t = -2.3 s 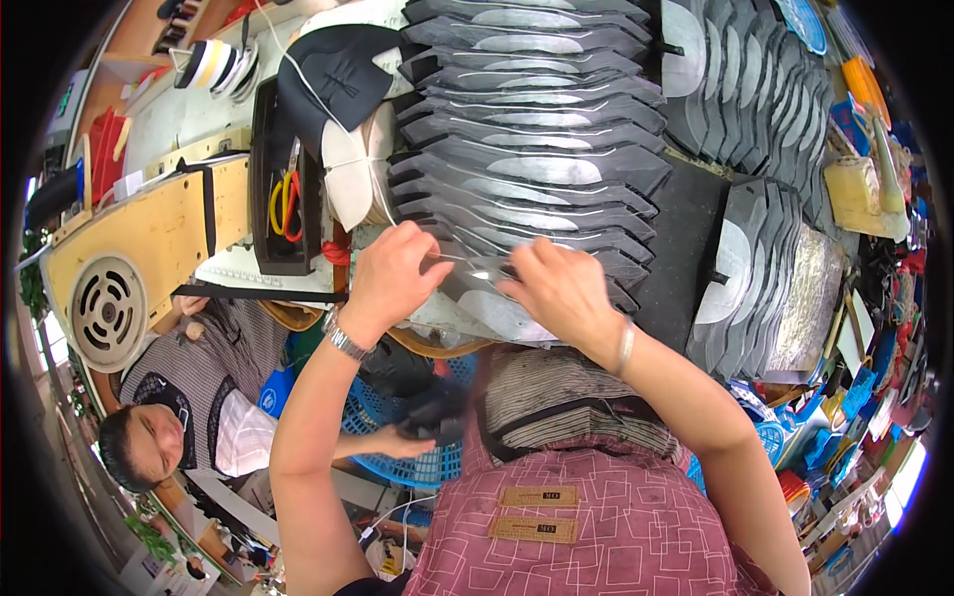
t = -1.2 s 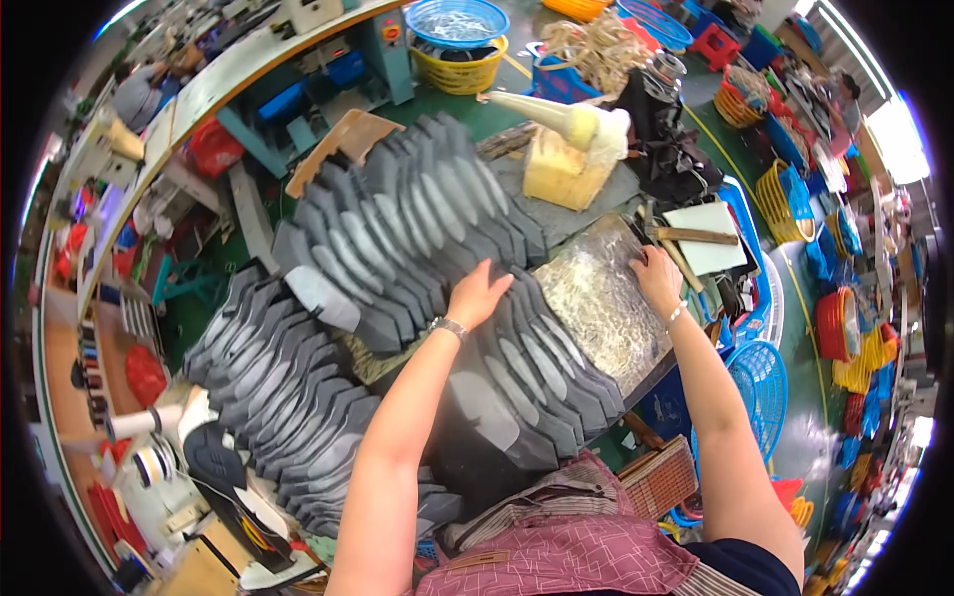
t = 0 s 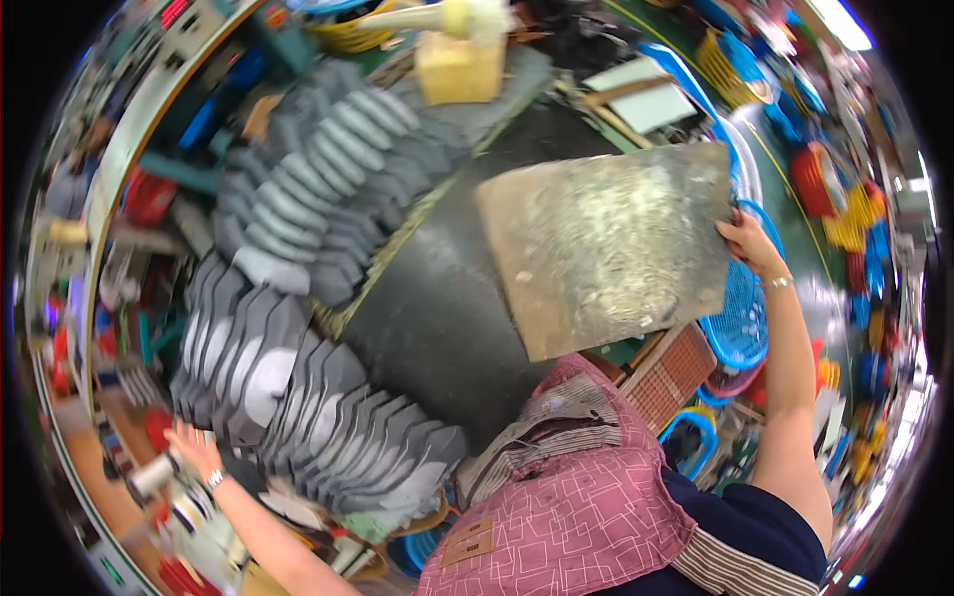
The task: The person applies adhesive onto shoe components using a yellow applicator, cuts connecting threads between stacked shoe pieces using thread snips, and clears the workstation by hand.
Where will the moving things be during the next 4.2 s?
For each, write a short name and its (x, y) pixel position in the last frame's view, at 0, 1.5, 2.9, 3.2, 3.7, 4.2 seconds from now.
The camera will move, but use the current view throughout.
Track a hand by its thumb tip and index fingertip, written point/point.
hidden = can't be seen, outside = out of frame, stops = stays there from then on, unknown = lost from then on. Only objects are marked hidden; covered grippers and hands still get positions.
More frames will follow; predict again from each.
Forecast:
red-handled thread snips: hidden hidden (334, 408) (281, 341) (285, 314) (257, 355)
thin white cord: hidden hidden (318, 497) (268, 446) (251, 420) (243, 409)
left hand: (163, 434)/(174, 427) (279, 483)/(253, 485) (367, 477)/(375, 480) (262, 458)/(263, 457) (243, 426)/(244, 434) (244, 417)/(238, 432)
right hand: (715, 222)/(714, 218) (692, 167)/(685, 165) (340, 427)/(339, 422) (289, 378)/(300, 376) (282, 333)/(288, 323) (264, 368)/(252, 344)

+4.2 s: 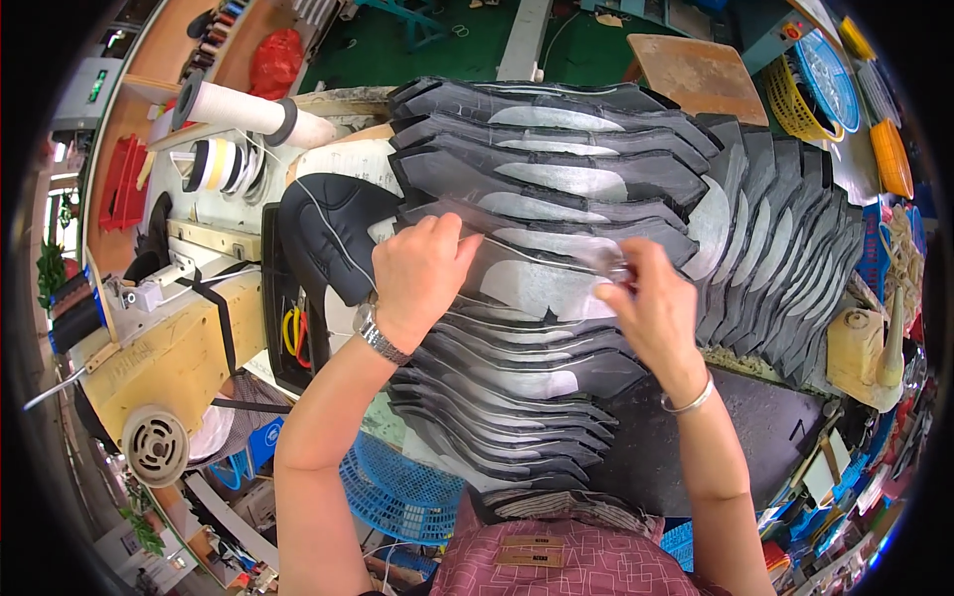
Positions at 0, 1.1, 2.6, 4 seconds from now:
red-handled thread snips: (611, 267) (485, 241) (482, 214) (644, 207)
thin white cord: (489, 240) (452, 240) (453, 214) (478, 174)
left hand: (473, 242)/(445, 245) (438, 250)/(435, 248) (442, 215)/(431, 218) (463, 172)/(449, 171)
right hand: (596, 282)/(624, 253) (494, 259)/(510, 247) (504, 233)/(518, 222) (632, 213)/(654, 210)

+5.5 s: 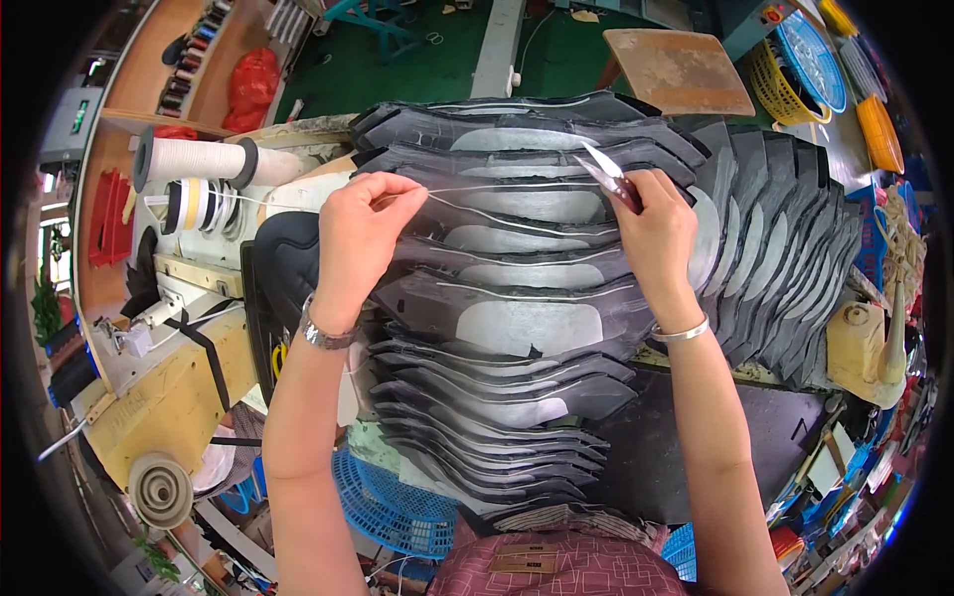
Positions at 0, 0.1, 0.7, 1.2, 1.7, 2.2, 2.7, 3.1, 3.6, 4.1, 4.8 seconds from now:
red-handled thread snips: (613, 177) (618, 171) (448, 172) (515, 141) (600, 149) (468, 157) (446, 137) (648, 122) (585, 101) (452, 116) hidden
thin white cord: (435, 191) (439, 181) (418, 170) (408, 178) (439, 164) (421, 154) (404, 148) (446, 147) (458, 112) (406, 115) hidden
left hand: (425, 193)/(422, 190) (427, 179)/(416, 175) (405, 174)/(395, 170) (386, 191)/(371, 177) (425, 164)/(417, 163) (410, 151)/(385, 154) (394, 163)/(389, 154) (426, 150)/(416, 153) (449, 111)/(421, 114) (390, 116)/(380, 119) (742, 153)/(713, 76)
right hand: (616, 188)/(625, 183) (622, 182)/(638, 177) (477, 181)/(486, 175) (474, 181)/(488, 188) (610, 159)/(627, 156) (486, 173)/(504, 154) (420, 163)/(457, 147) (620, 138)/(638, 137) (582, 125)/(617, 109) (461, 123)/(482, 101) (844, 186)/(841, 215)

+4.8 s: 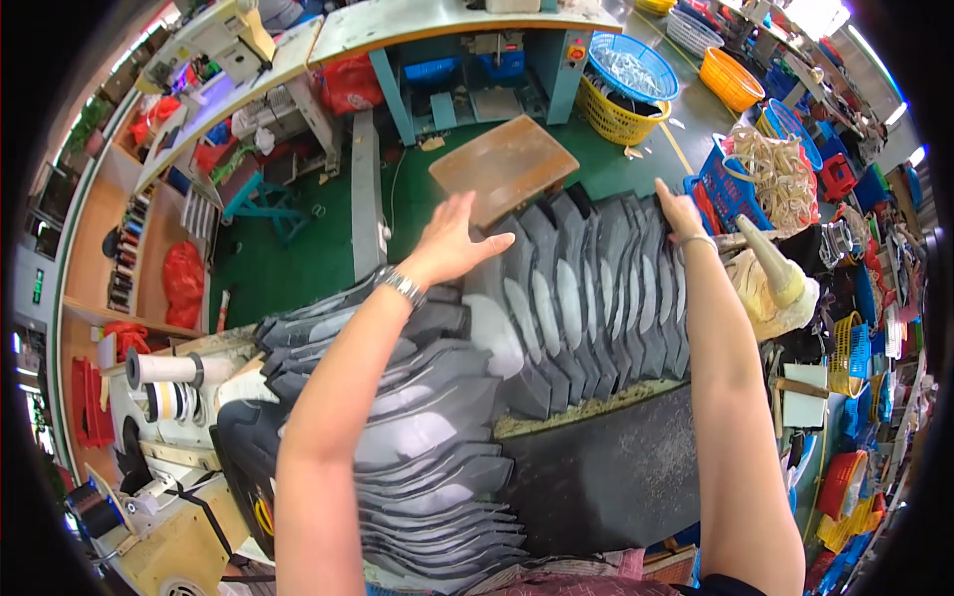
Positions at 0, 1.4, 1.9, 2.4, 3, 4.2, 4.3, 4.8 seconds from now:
red-handled thread snips: hidden (323, 424) (425, 459) (415, 578) (550, 532) (430, 559) (446, 561) (545, 529)
thin white cord: hidden hidden (210, 356) (330, 578) (447, 572) (406, 562) (411, 567) (426, 566)
long stack of gray shoe pieces: (581, 298) (440, 494) (448, 488) stops
left hand: (507, 243)/(471, 191) (366, 541)/(347, 525) (210, 366)/(209, 357) outside (438, 580)/(433, 579) (401, 566)/(398, 568) (404, 571)/(402, 572) (412, 575)/(405, 566)
right hand: (658, 178)/(678, 202) (323, 431)/(298, 389) (409, 475)/(407, 455) outside (531, 547)/(533, 547) (446, 563)/(447, 557) (445, 571)/(450, 554) (528, 538)/(538, 535)

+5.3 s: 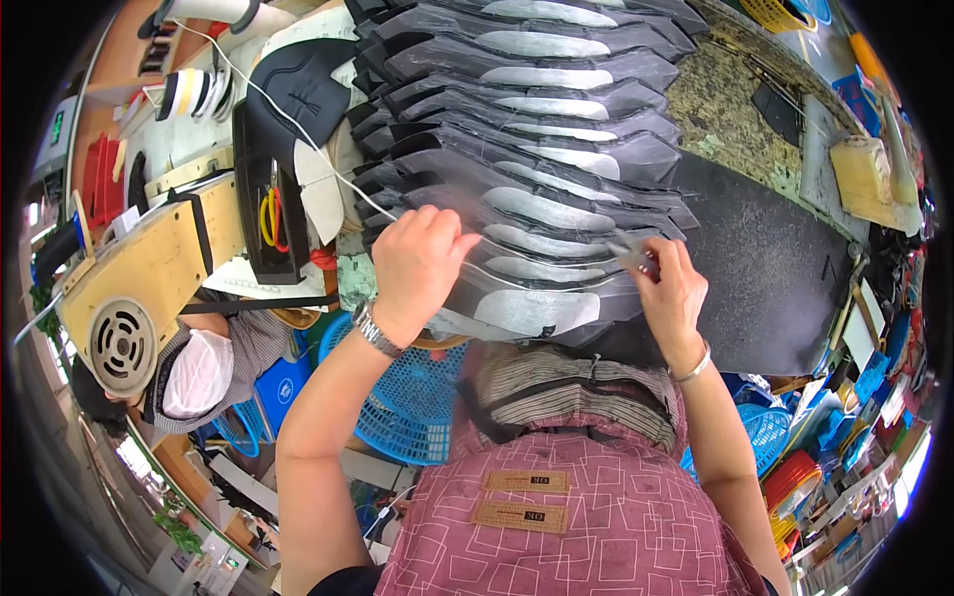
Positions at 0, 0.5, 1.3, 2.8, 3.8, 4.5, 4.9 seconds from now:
red-handled thread snips: (637, 258) (485, 246) (621, 233) (496, 202) (632, 210) (582, 212) (488, 164)
thin white cord: (480, 243) (451, 242) (477, 225) (460, 216) (487, 207) (484, 164) (449, 163)
left hand: (472, 240)/(449, 240) (438, 254)/(434, 251) (461, 225)/(454, 219) (443, 222)/(445, 207) (472, 206)/(450, 206) (466, 166)/(434, 164) (431, 173)/(426, 171)
right hand: (620, 266)/(640, 245) (505, 266)/(512, 253) (623, 241)/(632, 236) (476, 233)/(498, 195) (633, 215)/(645, 215) (563, 226)/(594, 198) (505, 187)/(519, 173)

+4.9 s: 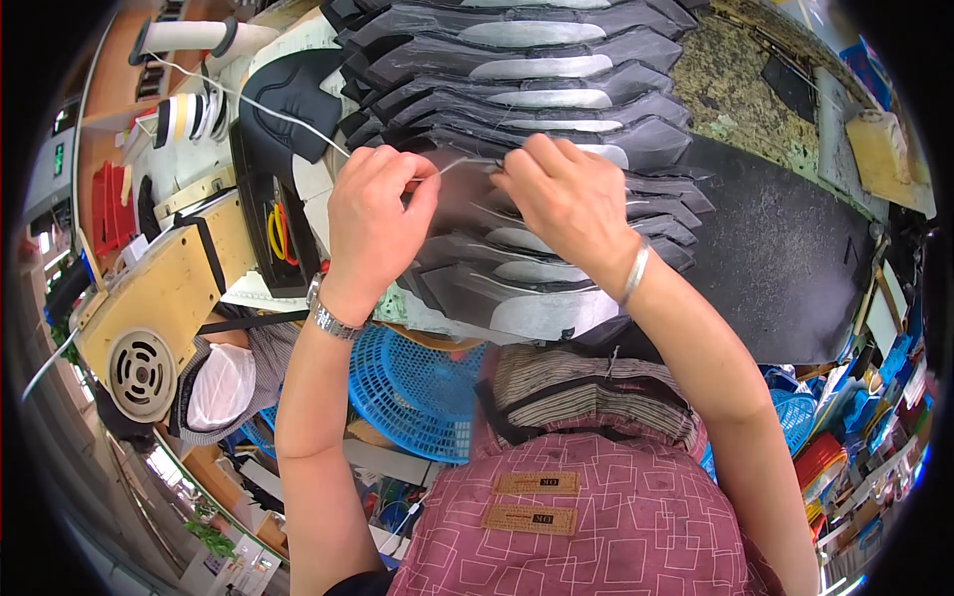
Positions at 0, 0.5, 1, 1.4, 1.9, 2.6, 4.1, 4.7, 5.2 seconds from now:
red-handled thread snips: (489, 165) (637, 215) (655, 176) (587, 163) (511, 136) (677, 121) (641, 129) (496, 111) (491, 75)
thin white cord: (447, 167) (439, 165) (483, 151) (476, 138) (446, 135) (480, 119) (475, 134) (455, 118) (457, 105)
left hand: (429, 180)/(424, 178) (409, 171)/(404, 152) (470, 149)/(460, 146) (465, 139)/(437, 134) (429, 142)/(423, 141) (470, 123)/(459, 116) (467, 125)/(446, 127) (442, 127)/(430, 120) (441, 119)/(435, 100)
right hand: (509, 188)/(523, 173) (591, 210)/(609, 210) (650, 187)/(663, 181) (578, 189)/(610, 151) (519, 155)/(536, 124) (657, 130)/(663, 140) (644, 136)/(656, 129) (516, 128)/(525, 104) (473, 112)/(496, 117)

